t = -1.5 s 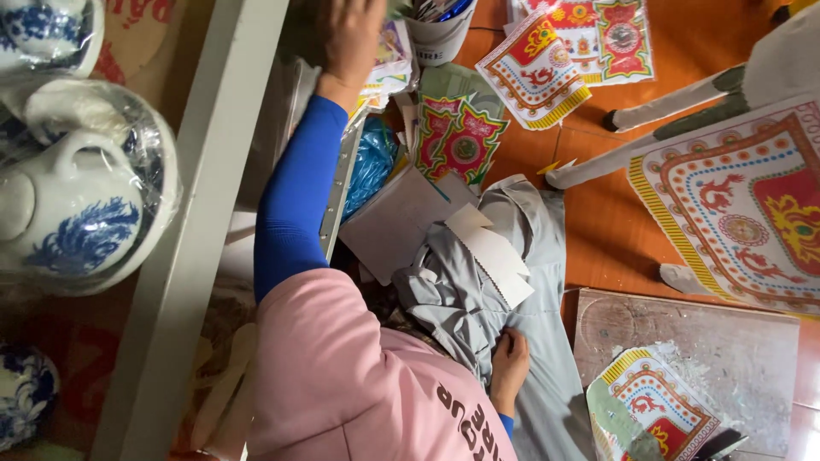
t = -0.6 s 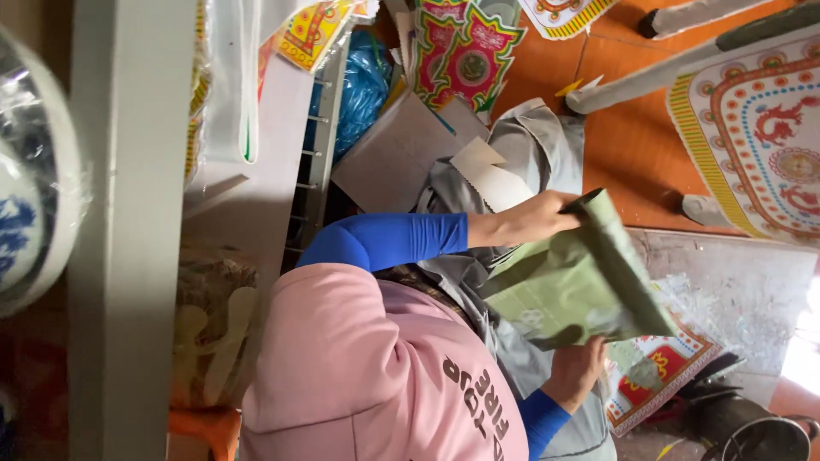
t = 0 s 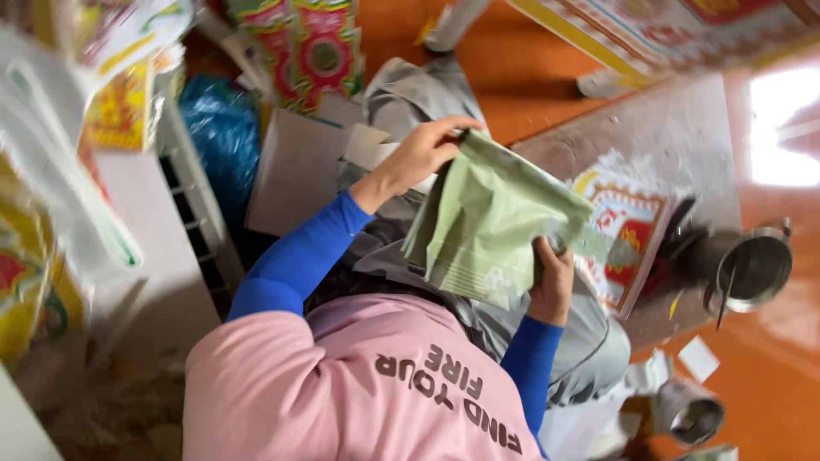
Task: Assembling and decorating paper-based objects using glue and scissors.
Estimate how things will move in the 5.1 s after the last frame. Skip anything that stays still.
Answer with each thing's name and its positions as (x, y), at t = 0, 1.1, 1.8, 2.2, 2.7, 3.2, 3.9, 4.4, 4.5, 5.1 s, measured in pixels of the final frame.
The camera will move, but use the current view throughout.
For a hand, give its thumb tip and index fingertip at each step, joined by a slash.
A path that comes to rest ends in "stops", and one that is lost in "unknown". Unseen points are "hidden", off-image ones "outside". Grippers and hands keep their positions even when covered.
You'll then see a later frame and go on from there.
green patterned paper sheet: (493, 220) (458, 218) (491, 180) (472, 212) (498, 238) (520, 267) (468, 219) (478, 189) (481, 184) (513, 202)
red and white ornamental paper with green patch: (618, 241) (618, 241) (618, 241) (618, 241) (618, 241) (618, 241) (618, 241) (590, 253) (595, 256) (610, 449)
left hand: (458, 155)/(483, 136) (443, 155)/(450, 156) (440, 152)/(456, 133) (448, 127)/(457, 121) (502, 191)/(524, 195) (546, 211)/(557, 204) (462, 157)/(474, 146) (468, 135)/(478, 117) (470, 130)/(479, 113) (493, 142)/(505, 125)
right hand: (542, 238)/(545, 226) (535, 201)/(530, 199) (535, 213)/(542, 202) (525, 227)/(527, 223) (538, 221)/(551, 198) (528, 221)/(542, 209) (535, 245)/(539, 238) (592, 310)/(612, 313) (610, 308)/(614, 309) outside

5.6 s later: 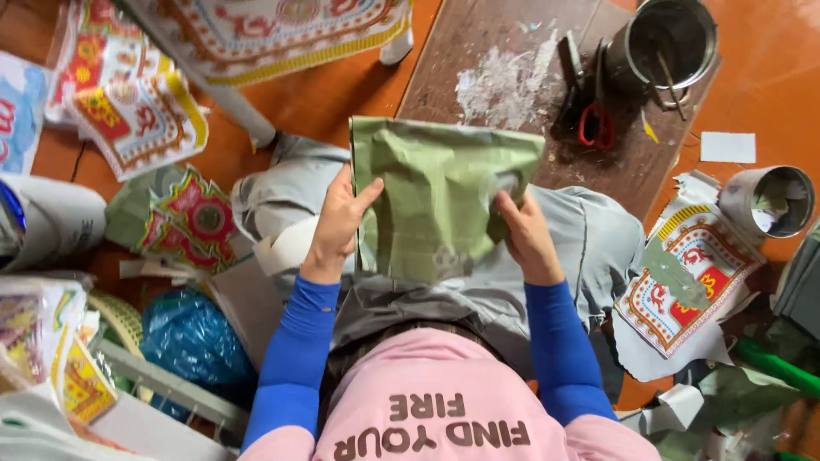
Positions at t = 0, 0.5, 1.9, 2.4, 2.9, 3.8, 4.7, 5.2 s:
green patterned paper sheet: (438, 195) (431, 177) (465, 126) (466, 114) (471, 121) (473, 123) (468, 125) (475, 122)
left hand: (378, 180)/(381, 157) (368, 179)/(356, 146) (437, 161)/(437, 147) (429, 162)/(428, 155) (416, 158)/(443, 138) (432, 154)/(434, 147) (426, 116)/(418, 124) (466, 128)/(466, 98)
right hand: (501, 194)/(496, 182) (484, 184)/(497, 161) (502, 163)/(497, 163) (473, 173)/(490, 131) (480, 177)/(470, 155) (513, 162)/(510, 152) (512, 127)/(528, 107) (515, 124)/(527, 103)

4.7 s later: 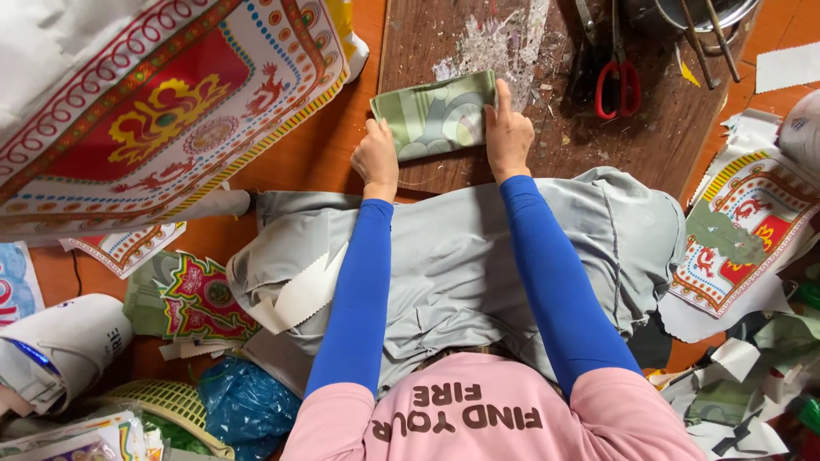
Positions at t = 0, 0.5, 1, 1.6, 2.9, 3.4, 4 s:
green patterned paper sheet: (436, 118) (443, 113) (451, 109) (430, 124) (428, 189) (439, 193) (423, 162)
left hand: (385, 118)/(378, 129) (435, 122)/(426, 87) (424, 125)/(421, 90) (408, 164)/(397, 115) (381, 238)/(359, 206) (398, 205)/(398, 196) (402, 186)/(399, 180)
right hand: (489, 106)/(503, 79) (492, 103)/(502, 76) (433, 118)/(427, 97) (454, 120)/(477, 79) (479, 205)/(476, 203) (549, 185)/(510, 161) (461, 189)/(459, 167)

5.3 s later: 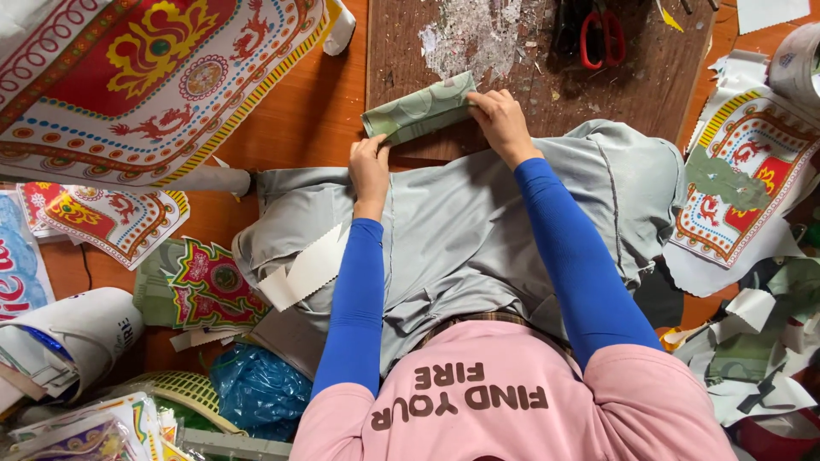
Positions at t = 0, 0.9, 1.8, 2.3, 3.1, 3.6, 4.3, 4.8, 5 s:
green patterned paper sheet: (420, 111) (424, 111) (428, 105) (427, 105) (425, 94) (437, 93) (447, 166) (433, 242) (437, 257)
left hand: (387, 144)/(385, 136) (386, 140)/(373, 114) (426, 137)/(426, 106) (421, 142)/(420, 115) (390, 110)/(377, 88) (419, 95)/(410, 87) (423, 186)/(423, 174) (417, 251)/(409, 233) (417, 269)/(417, 260)
right hand: (471, 110)/(468, 99) (474, 100)/(481, 89) (447, 135)/(439, 116) (469, 126)/(460, 100) (466, 74)/(469, 66) (461, 71)/(473, 62) (448, 183)/(445, 176) (445, 249)/(444, 244) (443, 256)/(444, 241)

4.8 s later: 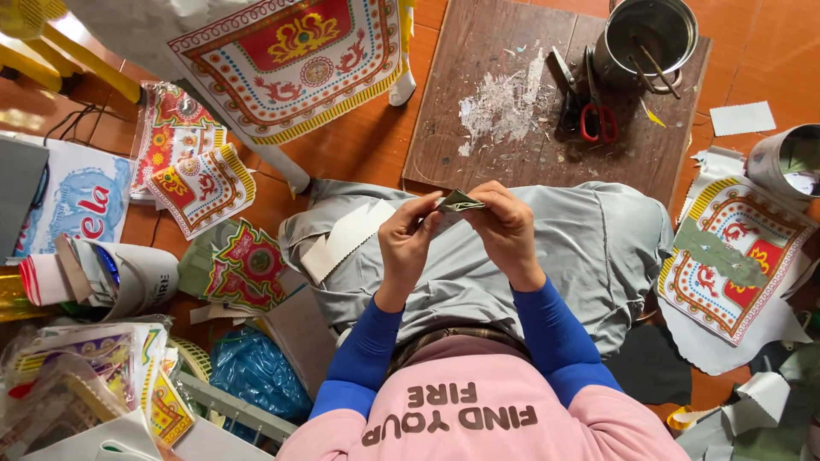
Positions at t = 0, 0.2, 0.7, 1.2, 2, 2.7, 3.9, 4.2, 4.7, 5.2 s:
green patterned paper sheet: (455, 205) (456, 209) (449, 223) (477, 207) (409, 139) (393, 182) (302, 202) (337, 221) (360, 223) (360, 221)
red-handled scissors: (596, 109) (596, 109) (596, 109) (596, 109) (596, 109) (629, 89) (438, 211) (414, 231) (431, 227) (437, 223)
left hand: (440, 214)/(438, 197) (438, 216)/(440, 206) (449, 223)/(447, 213) (446, 228)/(444, 217) (428, 188)/(427, 188) (438, 203)/(437, 199) (354, 177)/(351, 171) (385, 195)/(383, 195) (406, 200)/(406, 198) (413, 201)/(416, 195)
right hand: (463, 210)/(464, 204) (461, 212)/(464, 194) (463, 210)/(471, 206) (520, 158)/(516, 165) (443, 189)/(439, 195) (602, 105)/(603, 103) (448, 225)/(434, 218) (416, 249)/(401, 223) (423, 242)/(417, 213) (428, 238)/(420, 211)

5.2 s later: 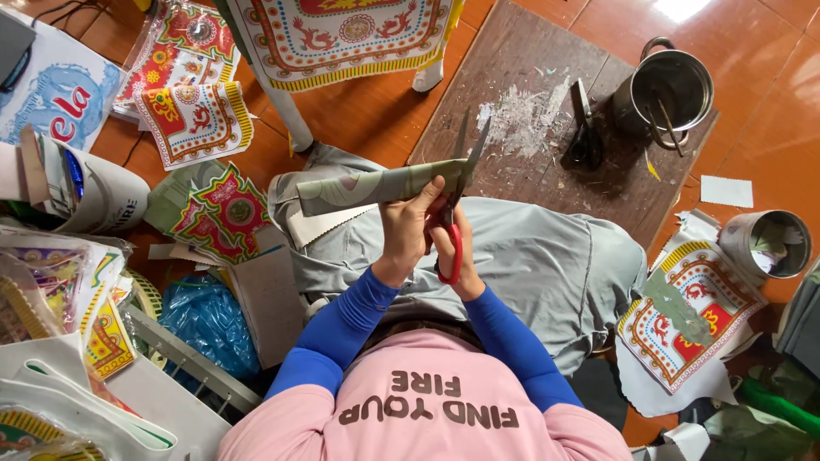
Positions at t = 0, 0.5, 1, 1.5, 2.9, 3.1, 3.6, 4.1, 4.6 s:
green patterned paper sheet: (381, 187) (379, 188) (372, 148) (394, 102) (402, 151) (400, 142) (413, 134) (445, 134) (453, 144)
red-handled scissors: (452, 211) (451, 209) (443, 209) (435, 214) (428, 232) (432, 221) (433, 211) (437, 211) (442, 212)
left hand: (439, 181)/(442, 177) (436, 182)/(440, 179) (429, 171)/(435, 174) (424, 160)/(431, 173) (389, 113)/(404, 111) (401, 133)/(404, 131) (423, 143)/(425, 156) (439, 149)/(428, 165) (437, 157)/(430, 167)
right hand: (434, 225)/(433, 198) (436, 226)/(430, 208) (430, 228)/(426, 204) (427, 237)/(424, 224) (425, 237)/(423, 231) (425, 228)/(417, 224) (423, 219)/(418, 219) (435, 207)/(422, 209) (433, 213)/(428, 213)

